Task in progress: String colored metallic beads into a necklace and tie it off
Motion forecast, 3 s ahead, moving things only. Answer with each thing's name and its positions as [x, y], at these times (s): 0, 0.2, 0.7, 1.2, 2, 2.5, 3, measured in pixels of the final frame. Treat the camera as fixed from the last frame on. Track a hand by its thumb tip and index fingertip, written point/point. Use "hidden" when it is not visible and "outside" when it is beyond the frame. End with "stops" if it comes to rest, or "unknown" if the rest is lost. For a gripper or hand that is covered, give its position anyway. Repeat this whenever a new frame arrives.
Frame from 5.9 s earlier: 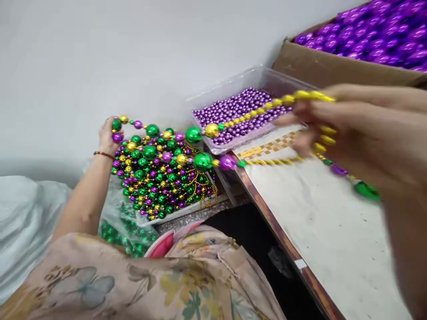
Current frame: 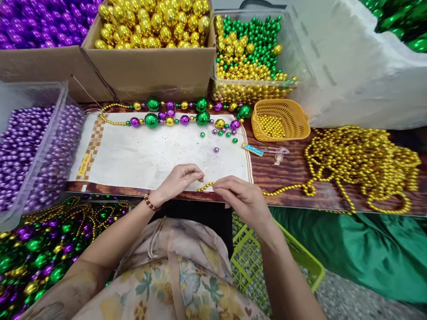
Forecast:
long strand of small gold beads: [354, 164] [355, 163] [360, 164] [359, 164] [355, 162] [357, 163] [364, 166]
left hand: [205, 175]/[203, 182] [212, 182]/[207, 189] [217, 177]/[217, 177] [215, 173]/[216, 174] [217, 171]/[214, 178] [218, 171]/[215, 177] [217, 160]/[212, 167]
right hand: [215, 187]/[210, 190] [215, 181]/[206, 180] [229, 179]/[223, 174] [215, 180]/[207, 166] [217, 167]/[215, 172] [236, 160]/[234, 167] [224, 160]/[222, 157]

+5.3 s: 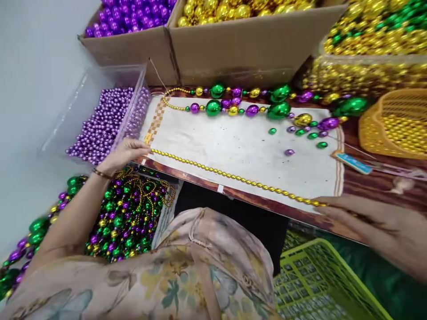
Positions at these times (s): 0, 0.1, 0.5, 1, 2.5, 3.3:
long strand of small gold beads: [234, 176] [228, 182] [210, 191] [205, 186] [209, 187] [408, 175]
left hand: [152, 150]/[152, 152] [153, 157]/[153, 160] [144, 162]/[146, 164] [145, 164]/[147, 165] [147, 165]/[148, 166] [153, 155]/[152, 155]

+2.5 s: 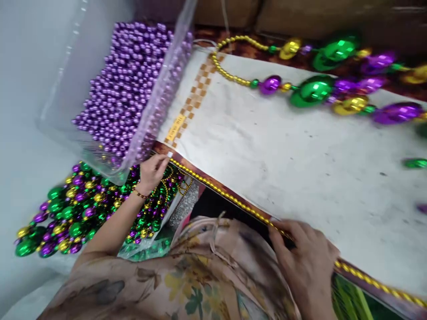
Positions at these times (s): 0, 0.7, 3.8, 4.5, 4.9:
short strand of small gold beads: hidden [233, 184] [188, 85] [227, 123] [227, 123]
left hand: [166, 159]/[166, 159] [177, 150]/[174, 148] [184, 114]/[186, 121] [286, 199]/[318, 139] unknown
right hand: [270, 224]/[269, 223] [300, 233]/[298, 233] unknown

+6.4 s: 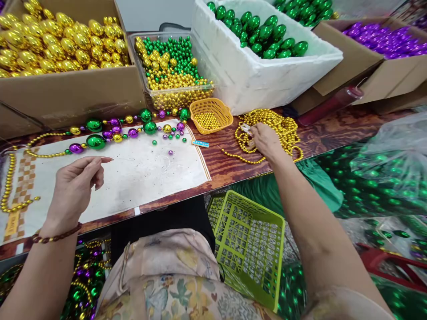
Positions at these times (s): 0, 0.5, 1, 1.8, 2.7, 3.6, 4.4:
small pink thread snips: [247, 130] [208, 154] [198, 155] [196, 160] [131, 170] [185, 132] [182, 154]
thin white thread: [123, 164] [123, 164] [113, 158] [104, 160] [99, 168] [122, 178] [71, 186]
left hand: [103, 158]/[110, 159] [101, 161]/[108, 161] [85, 157]/[92, 156] [76, 156]/[85, 156] [79, 159]/[91, 162] [106, 174]/[116, 176] [33, 193]/[50, 191]
right hand: [250, 127]/[248, 133] [209, 158]/[209, 155] [201, 157]/[203, 157] [202, 163]/[204, 161] [132, 174]/[136, 176] [184, 137]/[185, 136] [136, 163]/[133, 165]

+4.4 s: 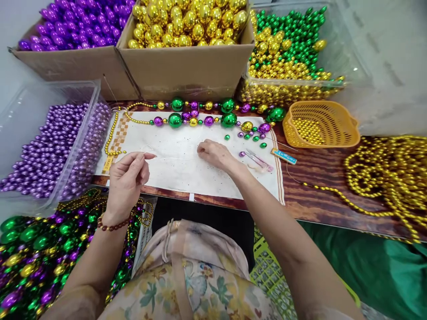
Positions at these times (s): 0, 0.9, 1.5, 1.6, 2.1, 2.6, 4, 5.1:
thin white thread: [167, 158] [162, 171] [228, 199] [214, 193] [132, 159] [135, 158] [240, 178] [292, 207]
left hand: [145, 154]/[152, 157] [146, 171]/[152, 171] [219, 189]/[221, 193] [213, 178]/[214, 182] [114, 132]/[127, 140] [128, 150]/[135, 155] [229, 191]/[229, 198] [283, 139]/[278, 142]
right hand: [203, 153]/[198, 153] [219, 128]/[219, 130] [320, 255]/[319, 257] [287, 244]/[287, 246] [124, 229]/[125, 232] [129, 201]/[132, 208] [256, 164]/[251, 166] [313, 193]/[298, 196]

